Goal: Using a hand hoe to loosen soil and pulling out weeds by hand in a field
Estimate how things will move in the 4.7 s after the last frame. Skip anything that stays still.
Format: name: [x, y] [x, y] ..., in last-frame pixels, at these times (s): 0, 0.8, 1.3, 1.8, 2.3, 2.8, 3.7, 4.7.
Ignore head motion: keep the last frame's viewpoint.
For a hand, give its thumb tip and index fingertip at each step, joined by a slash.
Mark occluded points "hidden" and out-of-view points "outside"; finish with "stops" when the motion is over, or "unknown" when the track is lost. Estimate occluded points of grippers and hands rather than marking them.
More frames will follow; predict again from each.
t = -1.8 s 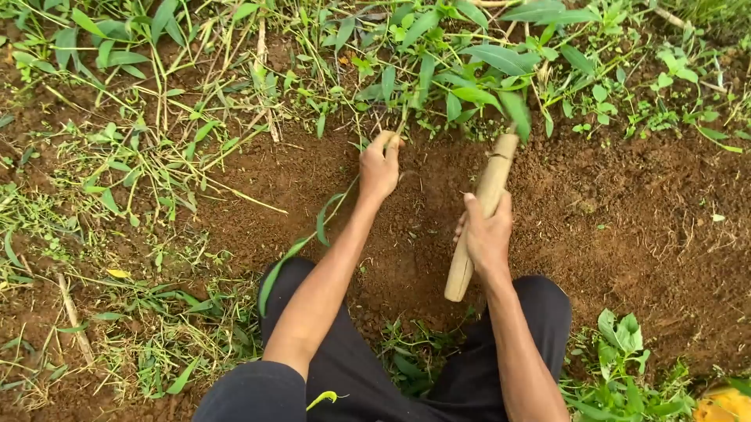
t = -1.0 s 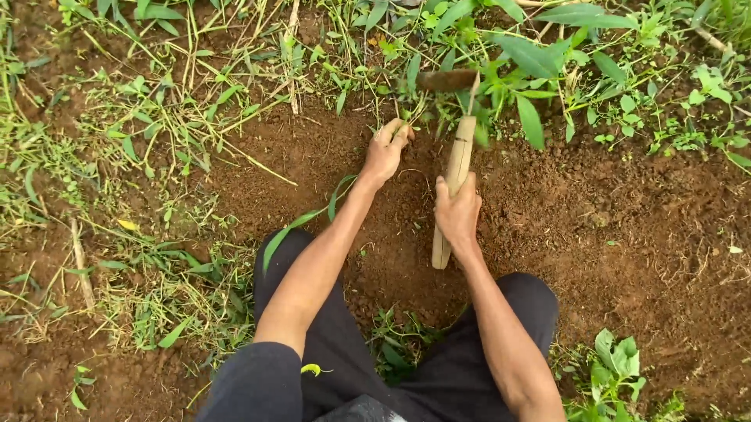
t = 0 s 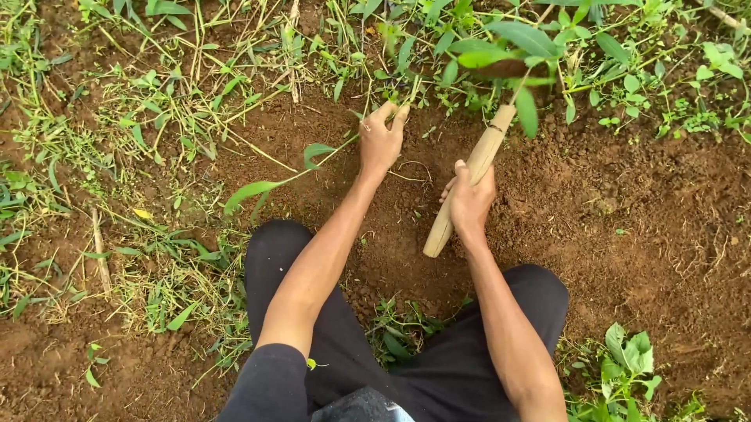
hand hoe with wooden handle: [487, 147] [453, 163] [456, 154] [454, 159] [463, 149] [434, 141] [424, 140] [416, 162]
long-stemmed weed with narrow leaves: [319, 159] [327, 182] [326, 189] [324, 192] [302, 165] [306, 157] [321, 171] [309, 202]
left hand: [404, 110]/[403, 118] [378, 99]/[384, 114] [371, 101]/[380, 116] [362, 101]/[374, 114] [339, 101]/[353, 108] [368, 124]/[360, 122] [380, 134]/[387, 136] [353, 111]/[364, 122]
right hand: [461, 163]/[465, 164] [435, 188]/[441, 183] [439, 182]/[446, 178] [436, 183]/[444, 178] [442, 172]/[449, 168] [421, 170]/[426, 168] [413, 170]/[419, 167] [393, 190]/[398, 188]

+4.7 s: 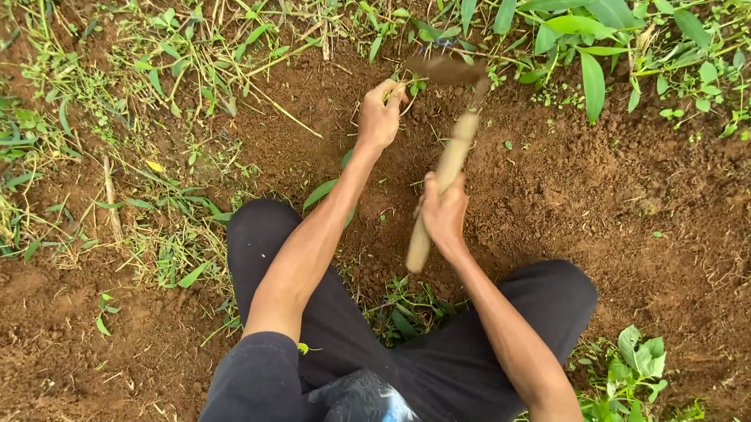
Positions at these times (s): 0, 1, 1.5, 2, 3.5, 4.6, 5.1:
hand hoe with wooden handle: [458, 149] [513, 130] [498, 129] [483, 120] [502, 124] [563, 136] [598, 116]
long-stemmed weed with narrow leaves: [340, 178] [379, 273] stops
left hand: [399, 89]/[408, 101] [431, 93]/[429, 59] [405, 87]/[413, 90] [391, 85]/[402, 76] [408, 107]/[419, 85] [457, 171]/[458, 170] [494, 88]/[494, 55]
right hand: [430, 176]/[435, 174] [487, 156]/[486, 155] [473, 160]/[476, 157] [458, 153]/[467, 156] [475, 153]/[479, 153] [527, 156]/[534, 148] [557, 139]/[557, 137]

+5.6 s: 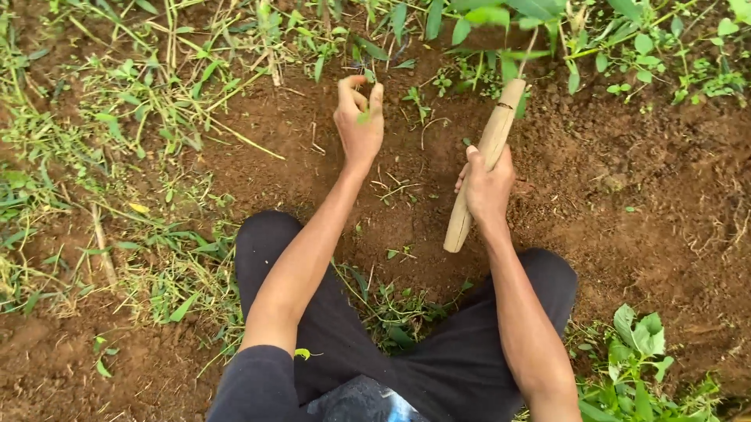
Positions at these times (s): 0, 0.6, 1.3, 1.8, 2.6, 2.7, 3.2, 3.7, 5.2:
hand hoe with wooden handle: [500, 121] [417, 127] [469, 125] [486, 135] [502, 141] [508, 146] [485, 146] [522, 132] [520, 117]
bunch of small leafy weeds: [364, 113] [349, 107] [399, 185] [413, 119] [405, 106] [403, 110] [398, 123] [418, 116] [426, 113]
left hand: [376, 86]/[365, 80] [364, 116]/[364, 117] [399, 218]/[410, 186] [414, 115]/[414, 95] [415, 95]/[412, 100] [414, 98]/[411, 104] [409, 115]/[410, 117] [421, 108]/[420, 107] [417, 89]/[421, 88]
right hand: [474, 149]/[477, 149] [406, 157]/[415, 154] [445, 155]/[449, 152] [460, 166]/[464, 163] [473, 169]/[480, 168] [477, 169]/[486, 166] [466, 173]/[474, 171] [490, 157]/[494, 160] [487, 144]/[491, 142]

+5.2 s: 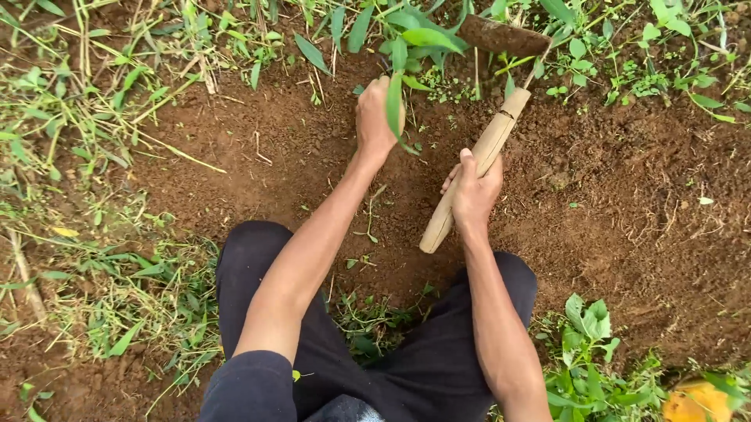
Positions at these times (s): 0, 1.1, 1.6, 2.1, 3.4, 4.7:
hand hoe with wooden handle: [498, 128] [475, 173] [472, 190] [453, 197] [493, 138] [409, 229]
bunch of small leafy weeds: [402, 120] [344, 185] [396, 161] [400, 161] [401, 126] [373, 230]
left hand: [393, 95]/[397, 94] [391, 130]/[381, 121] [399, 146]/[398, 143] [396, 150]/[397, 147] [399, 102]/[397, 103] [366, 230]/[368, 208]
right hand: [466, 154]/[470, 151] [449, 197]/[450, 198] [453, 214]/[453, 215] [433, 220]/[435, 220] [463, 163]/[466, 162] [394, 253]/[392, 258]

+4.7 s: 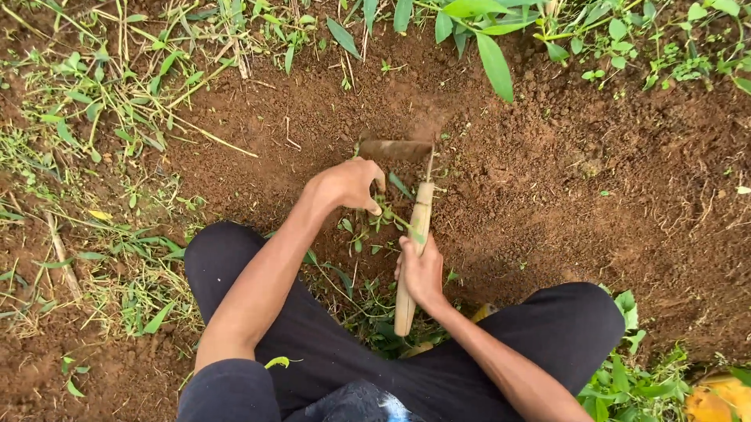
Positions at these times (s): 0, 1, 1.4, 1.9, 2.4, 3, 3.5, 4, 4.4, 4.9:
hand hoe with wooden handle: [421, 213] [464, 180] [480, 141] [445, 188] [514, 150] [515, 144] [488, 146] [487, 142] [471, 144] [479, 161]
bunch of small leafy weeds: [383, 211] [412, 315] [398, 310] hidden hidden hidden hidden hidden hidden hidden
left hand: [378, 213]/[382, 192] [421, 319]/[392, 314] [382, 179]/[379, 143] [409, 331]/[383, 321] [441, 112]/[449, 90] [450, 132]/[453, 109] [399, 288]/[413, 269] [413, 263]/[410, 257] [404, 142]/[397, 146] [387, 102]/[384, 72]
right hand: [406, 237]/[404, 242] [445, 197]/[443, 206] [460, 159]/[454, 169] [431, 207]/[430, 214] [494, 171]/[490, 182] [495, 160]/[484, 172] [473, 159]/[463, 171] [468, 160]/[465, 172] [450, 176]/[453, 181] [454, 188]/[454, 186]

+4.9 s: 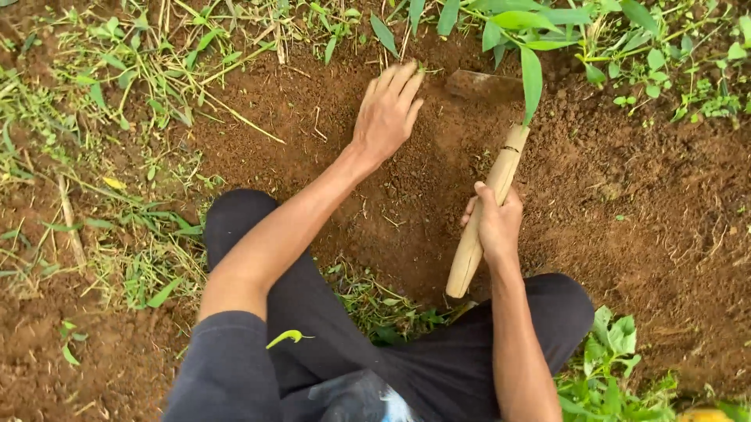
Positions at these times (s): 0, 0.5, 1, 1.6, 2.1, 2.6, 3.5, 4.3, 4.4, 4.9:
hand hoe with wooden handle: [507, 161] [454, 148] [414, 123] [459, 125] [401, 129] [420, 127] [424, 107] [397, 137] [405, 130] [422, 135]
small thin grass sprig: hidden hidden [365, 60] [364, 65] [364, 68] [359, 76] stops
left hand: [420, 97]/[421, 68] [351, 43]/[351, 25] [364, 63]/[366, 58] [358, 68]/[360, 60] [353, 75]/[358, 68] [353, 80]/[358, 76] [362, 80]/[360, 76] [359, 83]/[358, 79] stops
right hand: [480, 185]/[479, 184] [432, 180]/[435, 171] [389, 147]/[395, 149] [420, 142]/[425, 134] [376, 156]/[384, 155] [399, 154]/[405, 149] [394, 123]/[394, 127] [378, 162]/[381, 161] [384, 154]/[385, 153] [390, 150]/[390, 148]

